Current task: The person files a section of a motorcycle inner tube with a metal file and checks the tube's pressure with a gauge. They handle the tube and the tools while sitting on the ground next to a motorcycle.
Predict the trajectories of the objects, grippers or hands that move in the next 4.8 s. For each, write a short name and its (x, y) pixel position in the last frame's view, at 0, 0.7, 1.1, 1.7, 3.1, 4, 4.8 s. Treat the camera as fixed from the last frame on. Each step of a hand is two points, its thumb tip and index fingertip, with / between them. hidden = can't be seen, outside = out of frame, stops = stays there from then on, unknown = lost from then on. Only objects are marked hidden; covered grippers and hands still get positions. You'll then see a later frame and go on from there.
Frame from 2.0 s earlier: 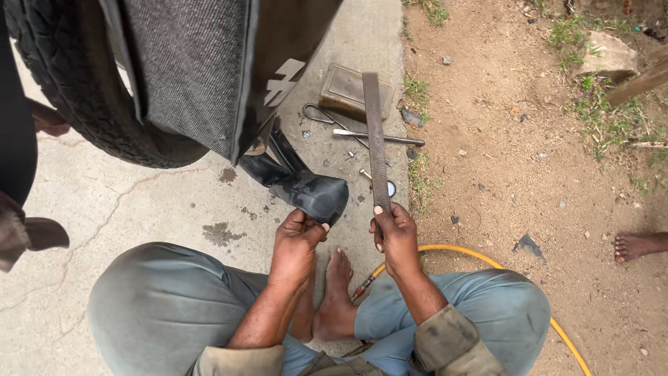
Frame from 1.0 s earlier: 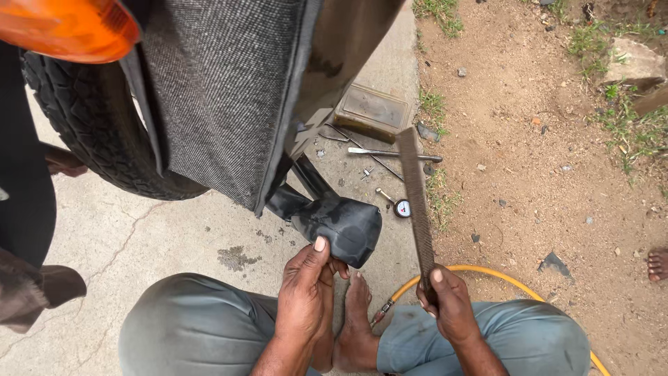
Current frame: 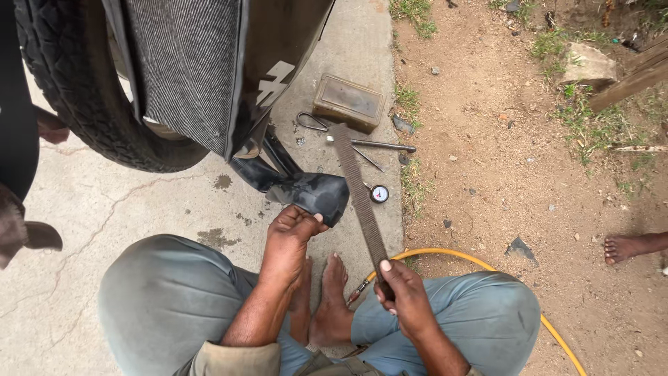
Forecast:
black rubber inner tube: (310, 192) (300, 190) (294, 183) (306, 185) (316, 184) (308, 181) (314, 188)
long flat metal file: (361, 207) (348, 217) (335, 224) (337, 200) (365, 199) (334, 170) (360, 206)
left hand: (318, 215)/(321, 210) (326, 218)/(320, 209) (320, 215)/(317, 212) (333, 215)/(330, 214) (332, 212)/(329, 210) (327, 211)/(328, 204) (330, 219)/(328, 215)
right hand: (388, 262)/(384, 280) (380, 274)/(379, 290) (364, 278)/(359, 294) (361, 264)/(357, 281) (383, 259)/(378, 274) (352, 239)/(344, 257) (384, 268)/(380, 288)

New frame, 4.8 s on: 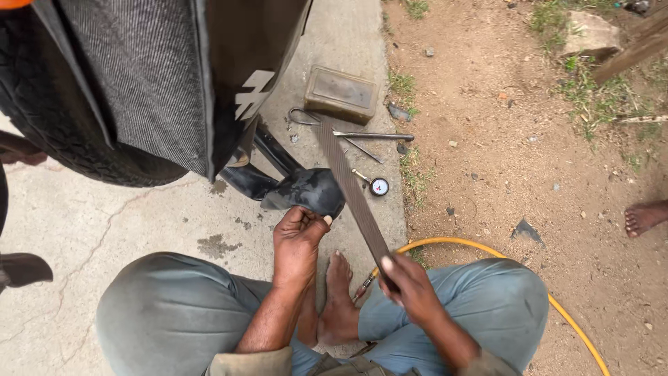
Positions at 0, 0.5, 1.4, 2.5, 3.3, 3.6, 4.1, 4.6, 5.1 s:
black rubber inner tube: (306, 189) (306, 190) (293, 186) (295, 188) (308, 190) (301, 185) stops
long flat metal file: (356, 202) (341, 153) (331, 202) (322, 187) (355, 178) (335, 202) (352, 237) (364, 253) (370, 243)
right hand: (387, 262)/(386, 283) (365, 229)/(363, 245) (359, 262)/(354, 277) (352, 248)/(345, 264) (383, 241)/(378, 261) (363, 261)/(358, 279) (380, 281)/(377, 299) (389, 292)/(387, 310) (398, 282)/(394, 299)

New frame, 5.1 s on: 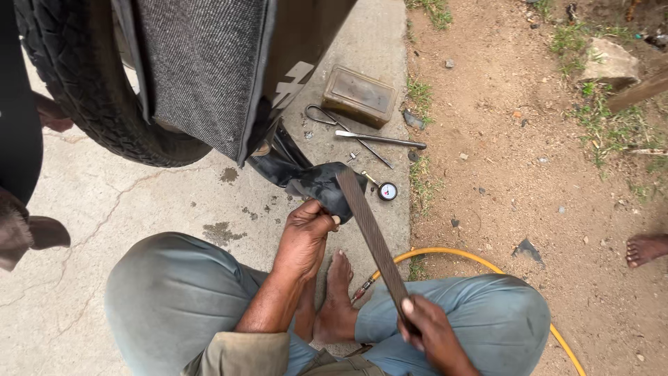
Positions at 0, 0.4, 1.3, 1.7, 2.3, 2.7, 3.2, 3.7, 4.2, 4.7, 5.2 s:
long flat metal file: (378, 249) (353, 134) (399, 108) (415, 112) (380, 129) (365, 242) (344, 145) (351, 151) (348, 188) (361, 229) (355, 169)
left hand: (336, 221)/(338, 210) (330, 224)/(335, 207) (306, 199)/(324, 202) (308, 197)/(324, 203) (335, 230)/(332, 194) (332, 225)/(331, 199) (340, 227)/(341, 208) (347, 225)/(349, 210) (342, 217)/(344, 200) (343, 215)/(343, 196) (344, 214)/(340, 197)
right hand: (402, 290)/(396, 307) (370, 207)/(362, 222) (366, 220)/(366, 220) (371, 219)/(374, 218) (367, 214)/(365, 216) (401, 311)/(394, 282) (367, 232)/(369, 201) (369, 234)/(371, 204) (369, 256)/(368, 229) (384, 286)/(384, 258) (379, 236)/(380, 206)

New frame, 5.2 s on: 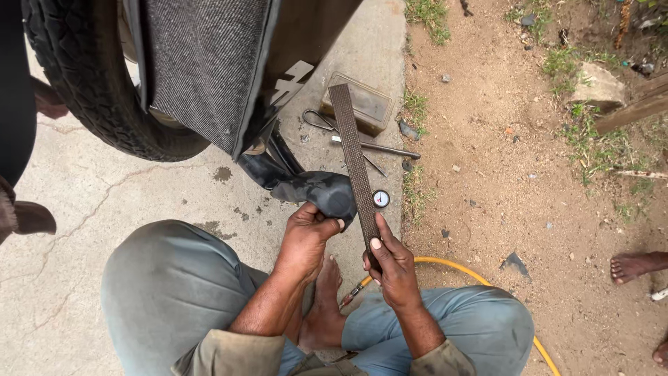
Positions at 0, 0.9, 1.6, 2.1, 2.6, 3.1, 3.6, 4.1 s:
black rubber inner tube: (318, 190) (322, 189) (331, 194) (332, 197) (324, 194) (318, 191) (320, 188) (327, 193)
long flat metal file: (357, 175) (374, 266) (370, 206) (369, 238) (361, 208) (366, 255) (377, 265) (378, 231)
left hand: (343, 219)/(340, 202) (346, 220)/(347, 206) (359, 232)/(365, 217) (358, 235)/(364, 220) (350, 226)/(346, 208) (343, 221)/(340, 210) (343, 222)/(345, 206) (345, 226)/(347, 209)
right hand: (376, 244)/(379, 215) (391, 316)/(389, 284) (380, 271)/(384, 244) (384, 296)/(384, 267) (379, 272)/(380, 245) (385, 308)/(382, 281) (392, 308)/(389, 278) (396, 292)/(395, 265)

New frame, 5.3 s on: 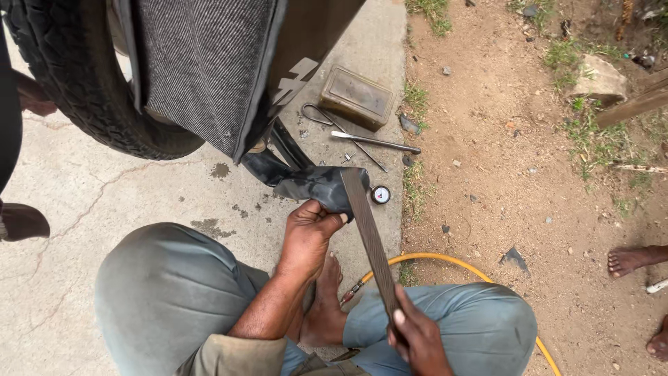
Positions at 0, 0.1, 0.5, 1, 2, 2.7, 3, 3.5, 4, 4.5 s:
black rubber inner tube: (317, 185) (320, 185) (319, 187) (320, 184) (318, 192) (311, 197) (299, 211) (287, 219) (296, 216) (308, 204)
long flat metal file: (376, 251) (369, 250) (369, 207) (366, 151) (348, 153) (359, 132) (352, 198) (342, 223) (338, 192) (338, 192)
left hand: (345, 219)/(345, 209) (345, 217)/(344, 209) (341, 215)/(340, 207) (339, 215)/(338, 209) (347, 226)/(347, 220) (324, 229)/(328, 210) (309, 251)/(314, 220) (258, 241)/(296, 246) (275, 227)/(307, 234) (292, 200)/(318, 201)
right hand: (396, 300)/(395, 270) (382, 302)/(383, 272) (390, 271)/(389, 243) (377, 236)/(380, 207) (365, 238)/(369, 211) (365, 199)/(369, 180) (355, 234)/(363, 237) (357, 254)/(367, 251) (329, 212)/(329, 221) (336, 208)/(343, 227)

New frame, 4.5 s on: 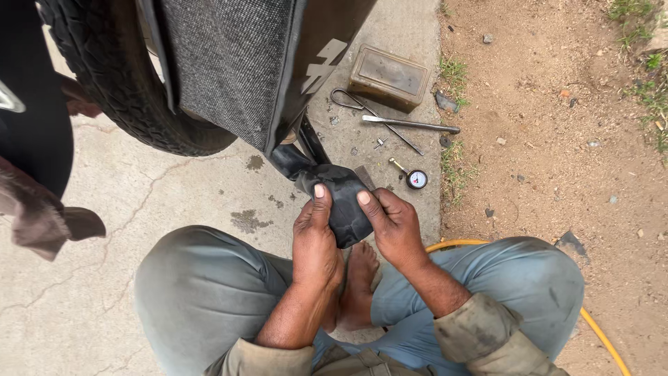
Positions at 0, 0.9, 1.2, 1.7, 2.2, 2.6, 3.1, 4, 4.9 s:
black rubber inner tube: (334, 192) (339, 190) (336, 191) (338, 190) (336, 190) (327, 198) (324, 188) (273, 209) (262, 204)
long flat metal file: (365, 179) (365, 179) (365, 179) (365, 179) (365, 179) (365, 179) (383, 212) (348, 235) (280, 173)
left hand: (316, 189)/(344, 189) (322, 187)/(343, 188) (319, 184)/(341, 189) (322, 186)/(344, 190) (322, 188)/(344, 194) (329, 229)/(337, 210) (341, 228)/(328, 190) (294, 249)/(285, 220) (290, 238)/(280, 220)
right hand: (363, 196)/(372, 216) (367, 197)/(373, 217) (367, 199)/(375, 218) (368, 200)/(375, 216) (369, 196)/(369, 213) (377, 172)/(368, 187) (394, 243)/(403, 236) (402, 278)/(398, 291) (363, 255)/(354, 220)

